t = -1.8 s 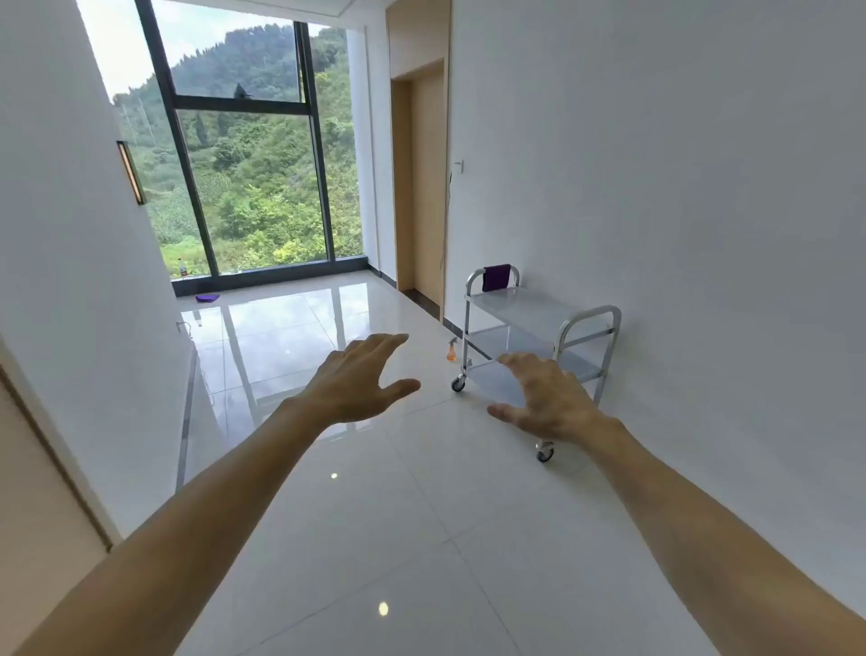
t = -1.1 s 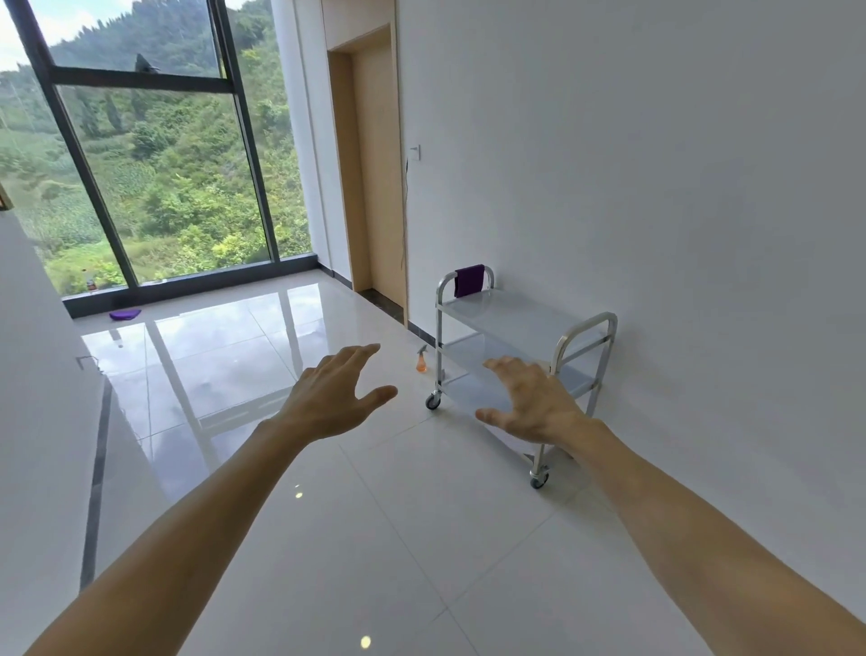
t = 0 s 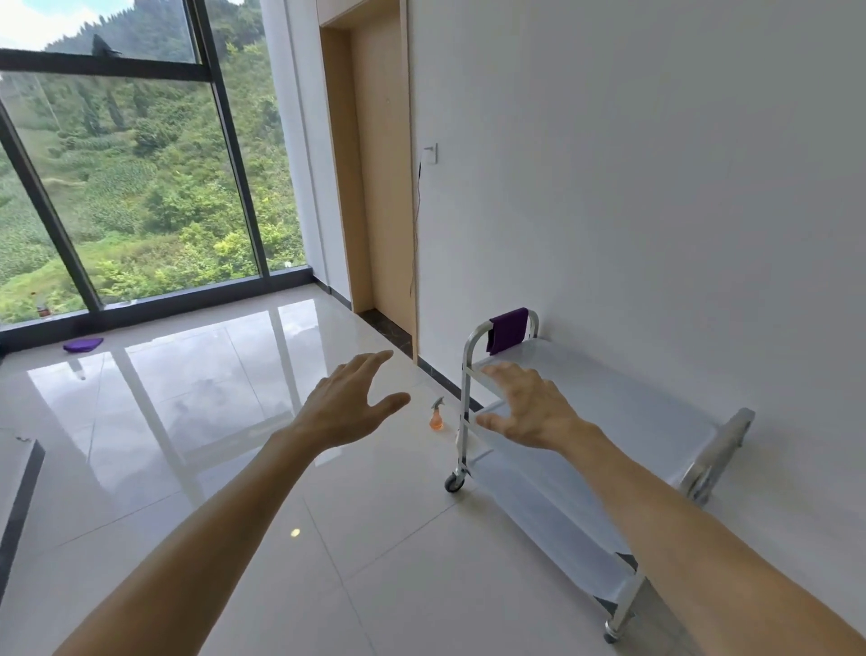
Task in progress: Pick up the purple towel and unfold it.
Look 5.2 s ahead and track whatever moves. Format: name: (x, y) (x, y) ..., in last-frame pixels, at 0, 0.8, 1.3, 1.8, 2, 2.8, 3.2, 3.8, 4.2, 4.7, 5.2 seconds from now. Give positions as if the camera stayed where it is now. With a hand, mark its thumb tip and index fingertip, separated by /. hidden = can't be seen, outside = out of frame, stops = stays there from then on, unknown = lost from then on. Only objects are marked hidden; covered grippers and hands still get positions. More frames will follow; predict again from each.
purple towel: (507, 330) (507, 330) (507, 330) (507, 330) (507, 330) (508, 330) (501, 332) (508, 309) (536, 328) (540, 354) (532, 374)
left hand: (410, 393)/(391, 347) (457, 293)/(448, 278) (478, 288)/(474, 277) (487, 292)/(488, 292) (491, 302)/(490, 305) (491, 315)/(493, 316) (483, 316)/(486, 318) (492, 287)/(495, 286) (517, 297)/(520, 299) (517, 333)/(519, 334) (514, 340)/(519, 344)
right hand: (475, 414)/(482, 364) (492, 312)/(499, 290) (505, 304)/(512, 289) (513, 302)/(521, 297) (516, 302)/(524, 301) (524, 310)/(525, 311) (515, 307)/(519, 309) (532, 293)/(532, 289) (556, 310)/(558, 309) (552, 354)/(552, 353) (554, 363)/(553, 365)

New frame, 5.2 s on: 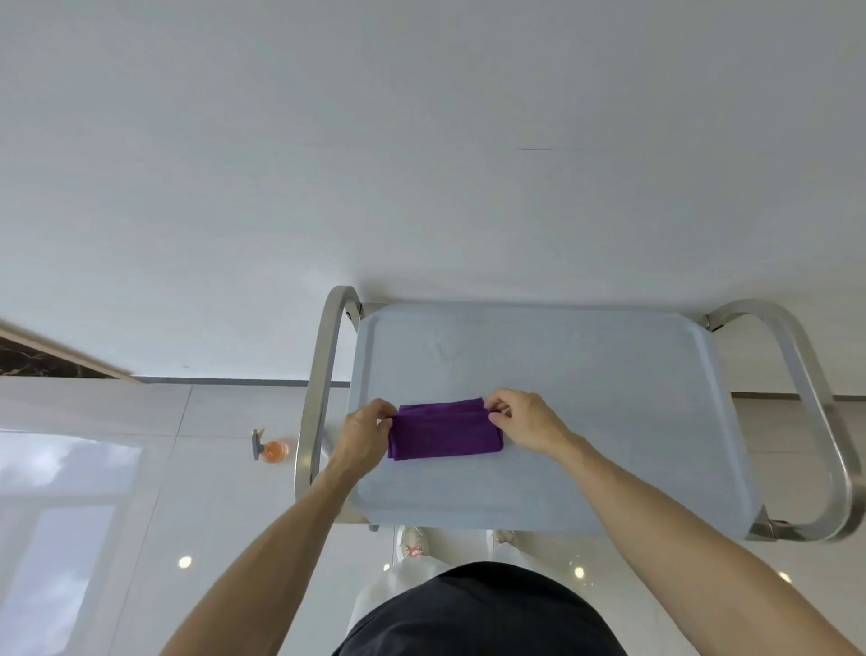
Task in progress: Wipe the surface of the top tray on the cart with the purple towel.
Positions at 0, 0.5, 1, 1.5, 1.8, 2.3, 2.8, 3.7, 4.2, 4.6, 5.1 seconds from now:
purple towel: (445, 429) (450, 425) (452, 430) (383, 467) (388, 469) (418, 473) (394, 418) (410, 372) (410, 372) (448, 374) (465, 368)
left hand: (383, 419)/(394, 415) (439, 431)/(453, 427) (457, 450)/(483, 435) (405, 469)/(393, 437) (419, 465)/(405, 428) (437, 471)/(435, 436) (423, 406)/(407, 376) (435, 361)/(425, 332) (437, 360)/(428, 329) (473, 368)/(477, 337) (489, 363)/(490, 331)
right hand: (494, 416)/(488, 412) (529, 448)/(533, 419) (517, 456)/(521, 426) (508, 457)/(514, 427) (508, 459)/(513, 427) (510, 454)/(512, 423) (507, 452)/(511, 421) (505, 447)/(509, 418) (500, 394)/(507, 366) (502, 391)/(508, 365) (513, 391)/(515, 367)

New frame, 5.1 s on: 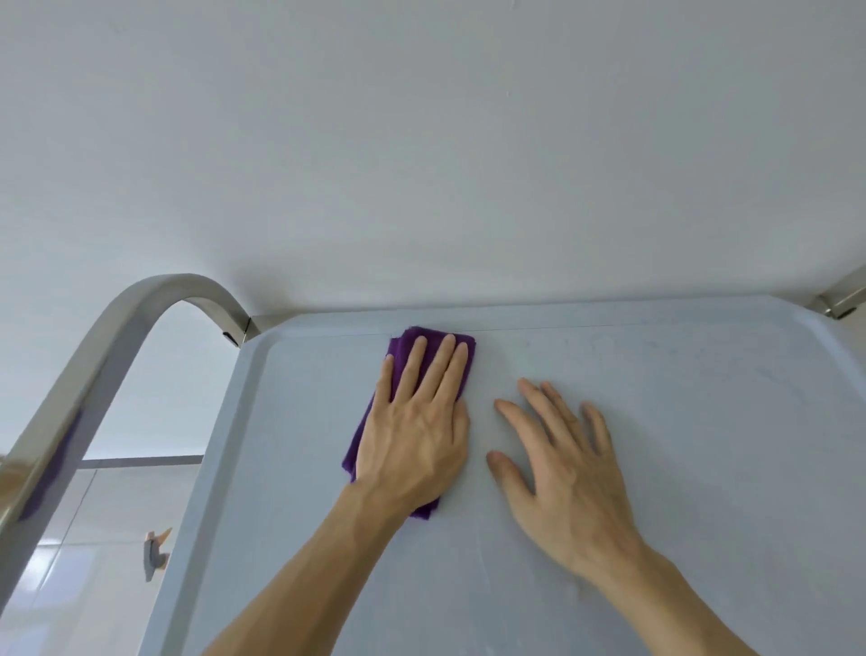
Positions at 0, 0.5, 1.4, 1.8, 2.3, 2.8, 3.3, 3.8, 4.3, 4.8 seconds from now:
purple towel: (413, 414) (478, 373) (495, 527) (427, 544) (613, 621) (642, 597) (679, 460) (771, 542) outside outside
left hand: (452, 400)/(453, 345) (520, 359)/(519, 306) (544, 526)/(548, 456) (475, 518)/(458, 446) (681, 618)/(648, 521) (518, 461)/(519, 410) (531, 456)/(521, 402) (526, 454)/(521, 403) (533, 459)/(525, 405) (529, 460)/(521, 408)
right hand: (499, 450)/(502, 406) (600, 440)/(603, 396) (600, 445)/(601, 392) (603, 443)/(603, 387) (675, 416)/(658, 373) (634, 497)/(633, 447) (623, 432)/(659, 377) (732, 524)/(713, 454) outside/(659, 566) outside/(578, 608)

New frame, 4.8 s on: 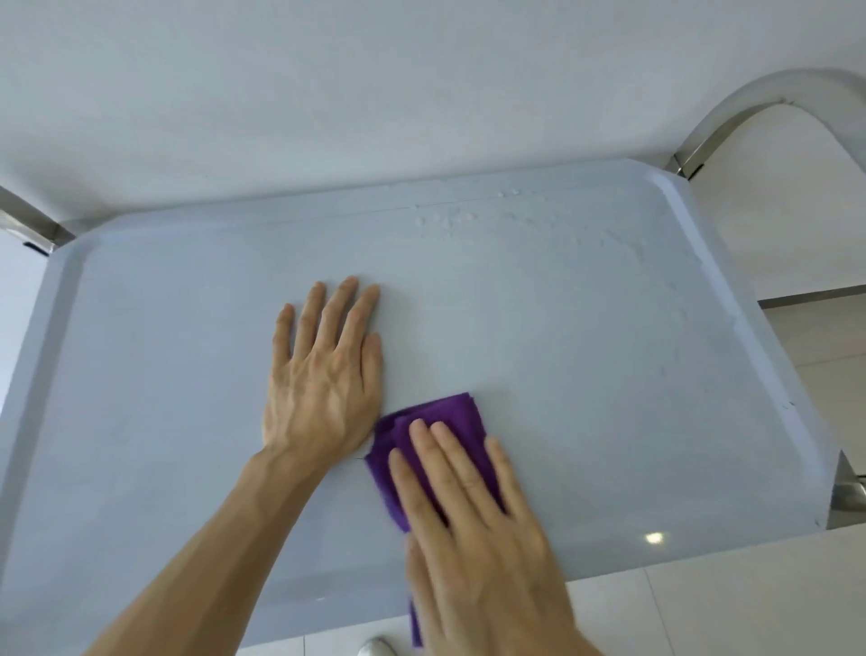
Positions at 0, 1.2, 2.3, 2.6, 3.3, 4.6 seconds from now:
purple towel: (452, 517) (401, 250) (620, 226) (642, 285) (729, 332) (786, 472)
left hand: (365, 336)/(363, 289) (367, 336)/(366, 293) (531, 270)/(517, 234) (531, 269)/(519, 231) (533, 263)/(524, 226) (636, 358)/(652, 321)
right hand: (418, 530)/(406, 458) (373, 257)/(359, 203) (595, 205)/(604, 164) (630, 265)/(620, 226) (724, 306)/(721, 265) (802, 475)/(801, 421)

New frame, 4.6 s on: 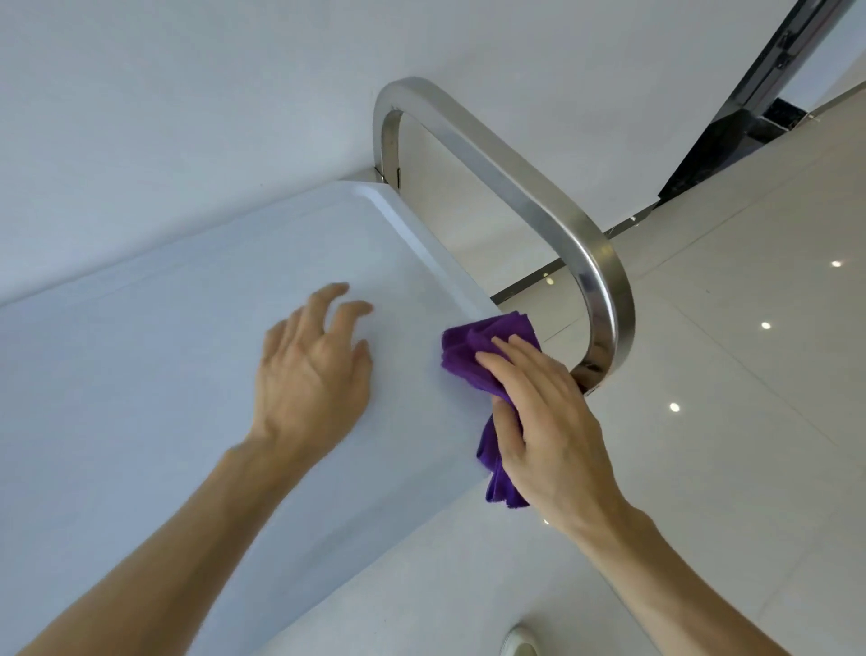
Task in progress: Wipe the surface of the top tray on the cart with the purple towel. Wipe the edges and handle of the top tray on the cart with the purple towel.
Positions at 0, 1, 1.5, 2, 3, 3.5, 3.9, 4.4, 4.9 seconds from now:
purple towel: (501, 399) (567, 255) (601, 298) (467, 156) (427, 124) (550, 238) (595, 313) (582, 384) (576, 463)
left hand: (350, 353)/(356, 315) (467, 394)/(465, 364) (469, 392)/(468, 366) (369, 306)/(362, 282) (365, 297)/(359, 272) (363, 326)/(363, 306) (479, 494)/(451, 442) (477, 487)/(443, 446) (493, 553)/(469, 510)
right hand: (508, 396)/(490, 353) (571, 261)/(547, 203) (579, 300)/(616, 231) (451, 130)/(448, 61) (413, 117)/(380, 74) (544, 246)/(535, 162) (581, 314)/(626, 236) (584, 379)/(611, 336) (583, 467)/(612, 418)

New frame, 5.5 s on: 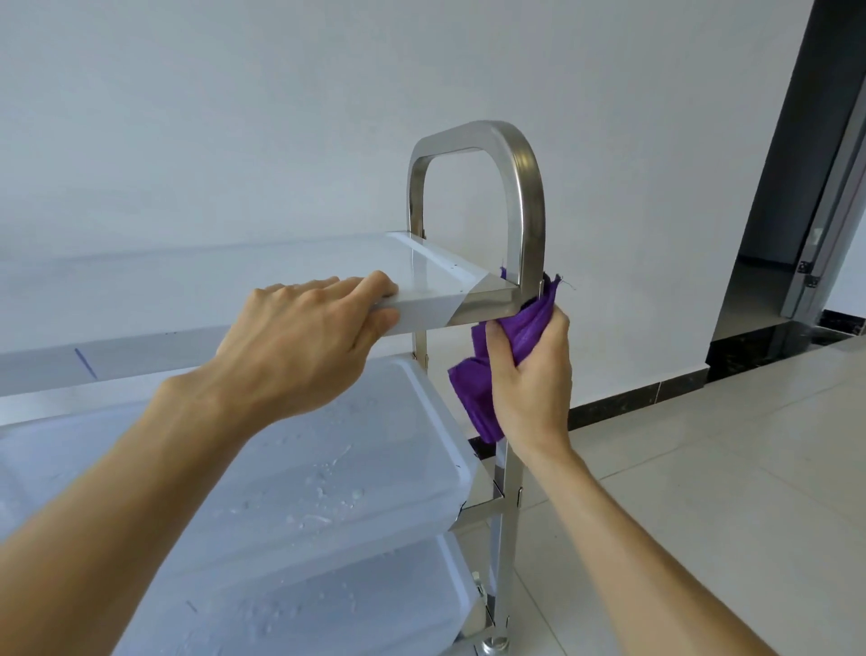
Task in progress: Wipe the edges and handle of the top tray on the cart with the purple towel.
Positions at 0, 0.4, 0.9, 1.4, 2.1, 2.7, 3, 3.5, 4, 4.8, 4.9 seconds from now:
purple towel: (506, 354) (519, 458) (431, 313) (289, 316) (560, 294) (306, 314) (438, 300) (238, 358) (291, 354) (67, 393) (96, 381)
left hand: (387, 303)/(388, 291) (400, 309)/(404, 287) (188, 393)/(186, 316) (123, 368)/(170, 316) outside/(13, 330) (89, 388)/(129, 323) (80, 388)/(133, 325) (81, 379)/(115, 276) (283, 328)/(269, 283) (135, 412)/(69, 296) (155, 406)/(92, 294)
right hand: (493, 320)/(531, 296) (509, 430)/(531, 396) (445, 343)/(432, 259) (340, 308)/(302, 279) (564, 315)/(557, 260) (353, 314)/(323, 287) (452, 305)/(441, 270) (229, 401)/(192, 252) (356, 350)/(309, 269) (281, 361)/(280, 295) (213, 361)/(188, 281)

